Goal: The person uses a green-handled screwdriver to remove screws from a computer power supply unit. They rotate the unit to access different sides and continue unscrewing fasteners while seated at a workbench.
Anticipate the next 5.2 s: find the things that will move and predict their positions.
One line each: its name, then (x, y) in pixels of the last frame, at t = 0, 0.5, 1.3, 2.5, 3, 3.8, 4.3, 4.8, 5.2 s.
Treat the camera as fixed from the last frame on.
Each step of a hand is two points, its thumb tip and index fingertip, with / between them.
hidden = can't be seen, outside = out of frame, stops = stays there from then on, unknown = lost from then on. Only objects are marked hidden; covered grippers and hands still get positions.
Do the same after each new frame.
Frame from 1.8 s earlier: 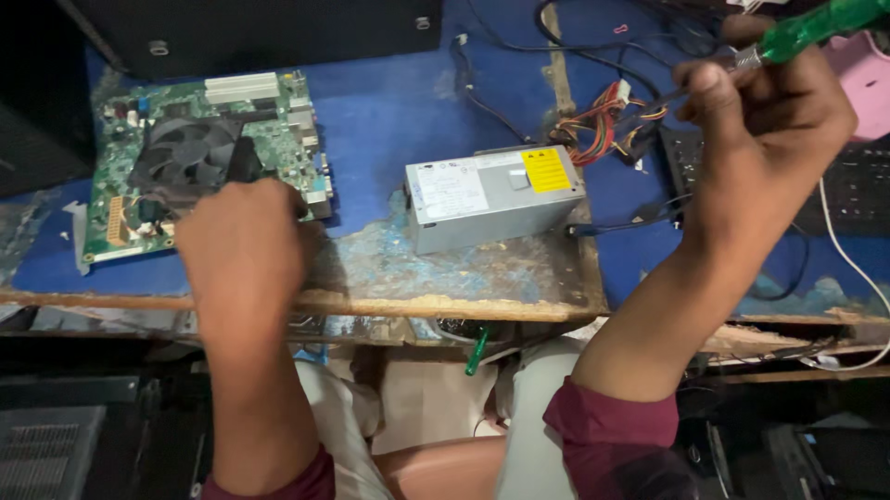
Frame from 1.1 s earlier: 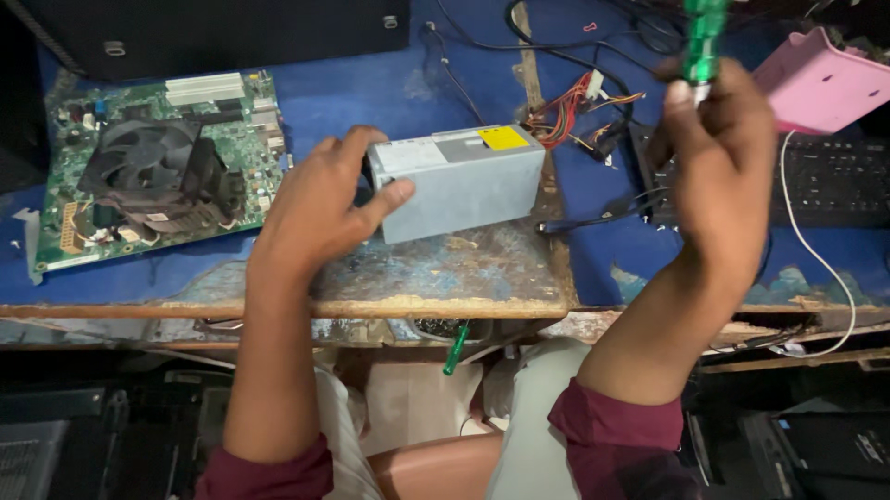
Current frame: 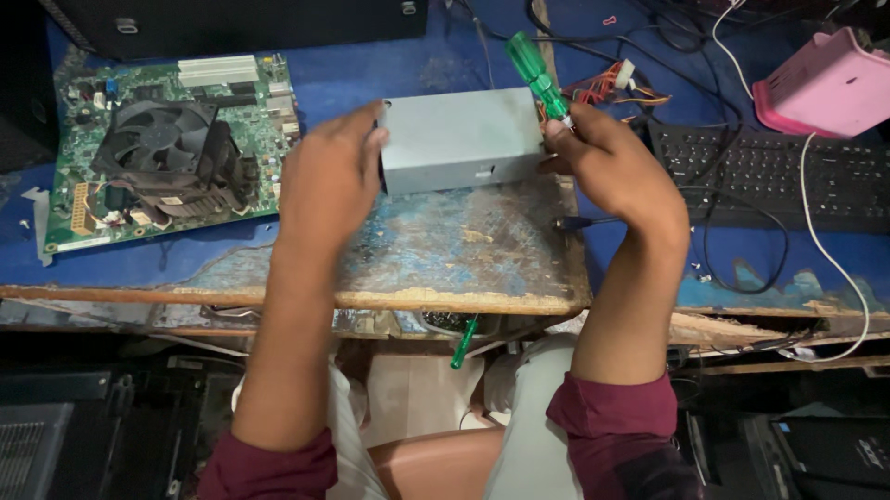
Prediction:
silver power supply unit with colored wires: (460, 139) (460, 140) (476, 163) (474, 189) (470, 188) (454, 159) stops
large green-handled screwdriver: (553, 104) (559, 103) (616, 68) (713, 81) (718, 82) (613, 99) (582, 115) (568, 118) (578, 131)
left hand: (385, 129)/(378, 97) (377, 186)/(366, 101) (395, 141)/(393, 85) (441, 242)/(425, 131) (435, 218)/(410, 124) (382, 129)/(381, 125) (368, 126)/(383, 112) (384, 135)/(367, 105) (410, 154)/(364, 107)
right hand: (548, 125)/(537, 131) (551, 121)/(541, 132) (600, 74)/(595, 109) (682, 84)/(681, 87) (692, 86)/(691, 78) (588, 98)/(593, 116) (563, 122)/(559, 131) (551, 130)/(544, 133) (532, 177)/(567, 146)

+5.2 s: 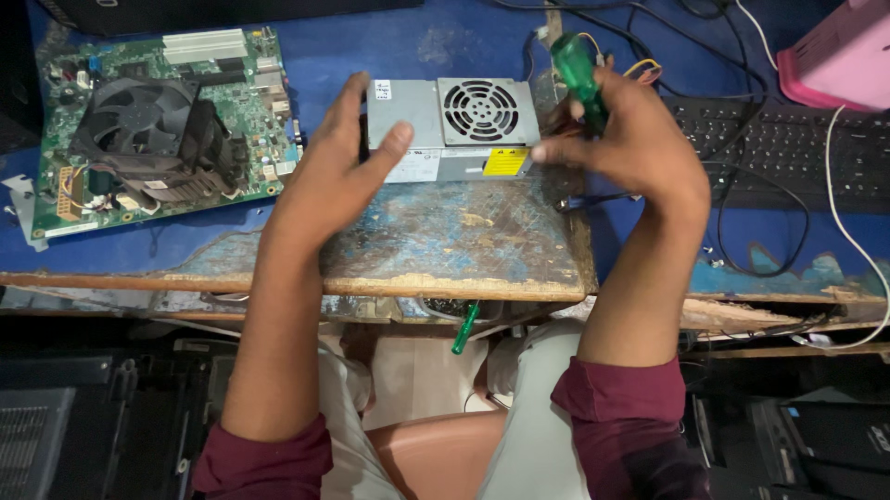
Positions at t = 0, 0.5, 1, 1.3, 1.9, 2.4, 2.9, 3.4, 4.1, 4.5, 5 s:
silver power supply unit with colored wires: (451, 129) (452, 132) (456, 120) (462, 137) (467, 152) (465, 160) (486, 137) (499, 147) (495, 156) (495, 161) (479, 155)
large green-handled screwdriver: (590, 103) (592, 105) (627, 109) (641, 122) (641, 104) (532, 110) (611, 97) (607, 94) (574, 105) (573, 105) (558, 107)
left hand: (408, 128)/(359, 77) (415, 169)/(353, 77) (435, 203)/(362, 84) (444, 200)/(377, 79) (420, 222)/(377, 92) (399, 230)/(385, 108) (437, 241)/(399, 63) (449, 207)/(416, 122) (418, 218)/(399, 170) (413, 222)/(396, 183) (441, 226)/(391, 104)
right hand: (538, 154)/(577, 119) (571, 140)/(590, 123) (569, 109)/(619, 117) (577, 141)/(626, 132) (574, 183)/(612, 86) (501, 205)/(514, 111) (550, 181)/(605, 105) (556, 157)/(595, 99) (520, 173)/(530, 105) (518, 191)/(530, 118) (512, 199)/(504, 95)

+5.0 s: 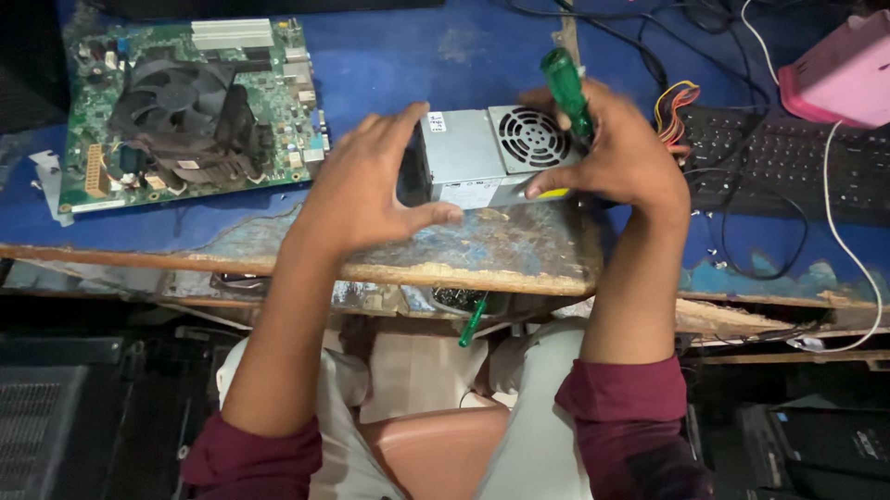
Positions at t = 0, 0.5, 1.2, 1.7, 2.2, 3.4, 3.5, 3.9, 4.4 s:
silver power supply unit with colored wires: (498, 156) (517, 146) (510, 138) (536, 141) (521, 154) (534, 153) (534, 152) (534, 157) (532, 166)
large green-handled screwdriver: (576, 114) (611, 84) (517, 96) (614, 103) (588, 110) (586, 94) (587, 95) (584, 98) (590, 106)
left hand: (457, 222)/(416, 102) (417, 188)/(460, 119) (395, 191)/(427, 158) (399, 194)/(427, 162) (428, 186)/(433, 133) (434, 213)/(436, 140) (434, 214)/(439, 139) (433, 217)/(443, 136) (473, 217)/(461, 134)
right hand: (526, 199)/(525, 100) (572, 92)/(602, 94) (473, 147)/(532, 93) (551, 129)/(576, 105) (546, 146)/(539, 114) (565, 126)/(568, 119) stops

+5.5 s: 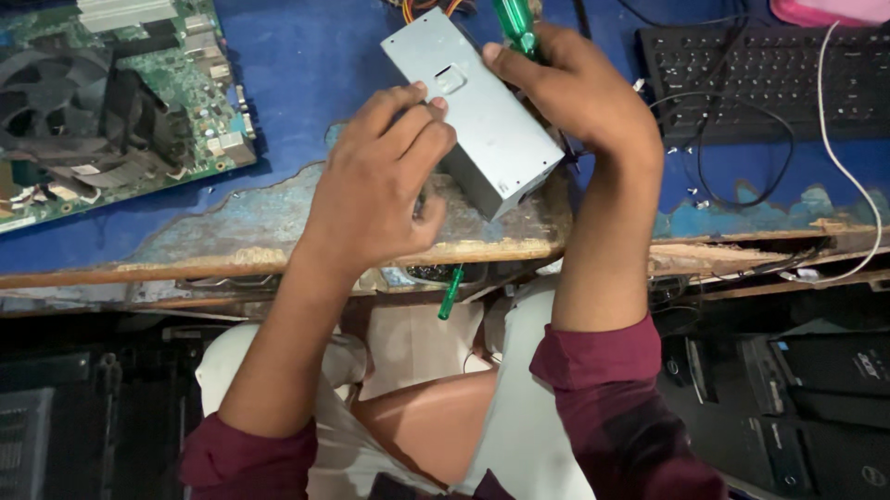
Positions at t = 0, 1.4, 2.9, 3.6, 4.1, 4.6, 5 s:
silver power supply unit with colored wires: (473, 112) (438, 128) (389, 106) (416, 53) (428, 56) stops
large green-handled screwdriver: (523, 39) (500, 54) (525, 53) (559, 20) (571, 17) (562, 16) (567, 11)
left hand: (430, 191)/(444, 140) (457, 227)/(500, 158) (418, 180)/(282, 40) (454, 143)/outside (383, 99)/(339, 8) (410, 119)/(344, 13) (387, 102)/(346, 20)
right hand: (489, 54)/(500, 71) (440, 82)/(497, 78) (457, 138)/(504, 78) (478, 86)/(546, 53) (484, 80)/(556, 48) (477, 74)/(550, 39) (484, 69)/(548, 32)

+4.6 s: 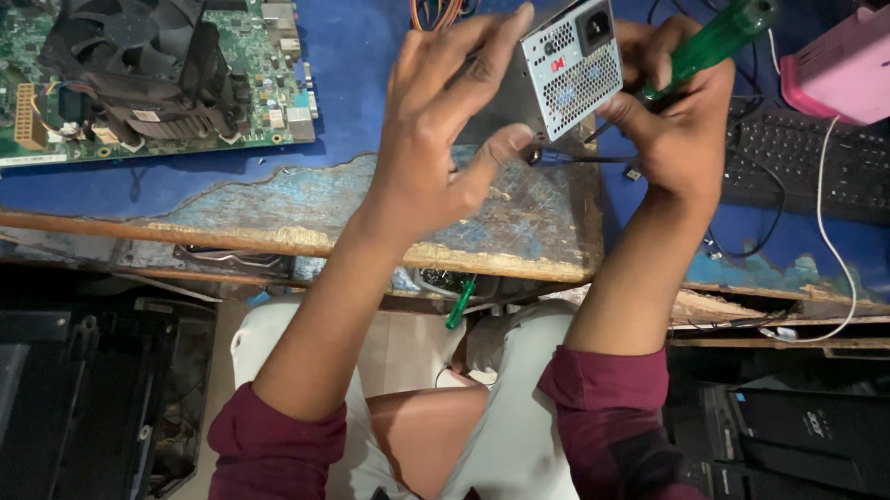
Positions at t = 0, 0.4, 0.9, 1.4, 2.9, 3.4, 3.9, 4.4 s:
silver power supply unit with colored wires: (556, 76) (557, 75) (556, 74) (534, 104) (535, 147) (537, 148) (509, 151) (529, 162)
large green-handled screwdriver: (681, 65) (684, 62) (687, 65) (667, 78) (641, 115) (644, 110) (660, 128) (641, 139)
left hand: (534, 130)/(518, 22) (508, 110)/(511, 28) (507, 129)/(506, 24) (490, 165)/(484, 25) (531, 262)/(532, 148) (535, 255)/(565, 180) (482, 243)/(497, 219) (523, 287)/(555, 239)
right hand: (585, 100)/(660, 82) (588, 96)/(659, 76) (592, 101)/(666, 84) (571, 147)/(639, 107) (606, 153)/(626, 146) (601, 140)/(628, 139) (610, 156)/(647, 157) (609, 192)/(606, 146)

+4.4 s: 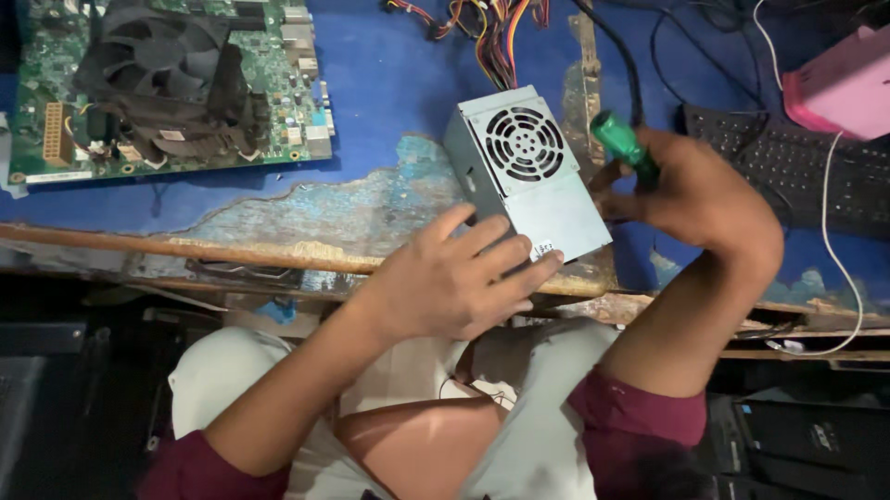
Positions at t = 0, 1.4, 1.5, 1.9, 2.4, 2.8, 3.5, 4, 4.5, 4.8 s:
silver power supply unit with colored wires: (528, 181) (526, 198) (526, 199) (517, 204) (519, 203) (523, 204) (548, 208) (532, 211) (534, 207) (542, 204)
large green-handled screwdriver: (637, 158) (565, 146) (563, 147) (549, 167) (546, 153) hidden hidden (745, 216) (760, 155) (780, 259)
left hand: (524, 302)/(555, 255) (482, 205)/(466, 121) (487, 203)/(466, 122) (476, 187)/(465, 125) (478, 188)/(470, 126) (459, 185)/(444, 125) (472, 186)/(464, 123) (462, 180)/(467, 141) (485, 193)/(472, 124) (491, 196)/(484, 135)
right hand: (607, 209)/(603, 165) (508, 197)/(567, 149) (505, 198)/(559, 148) (492, 204)/(548, 169) (494, 200)/(551, 161) (483, 264)/(538, 181) (479, 302)/(520, 218) (564, 255)/(616, 195) (720, 157)/(728, 168) (680, 272)/(725, 247)

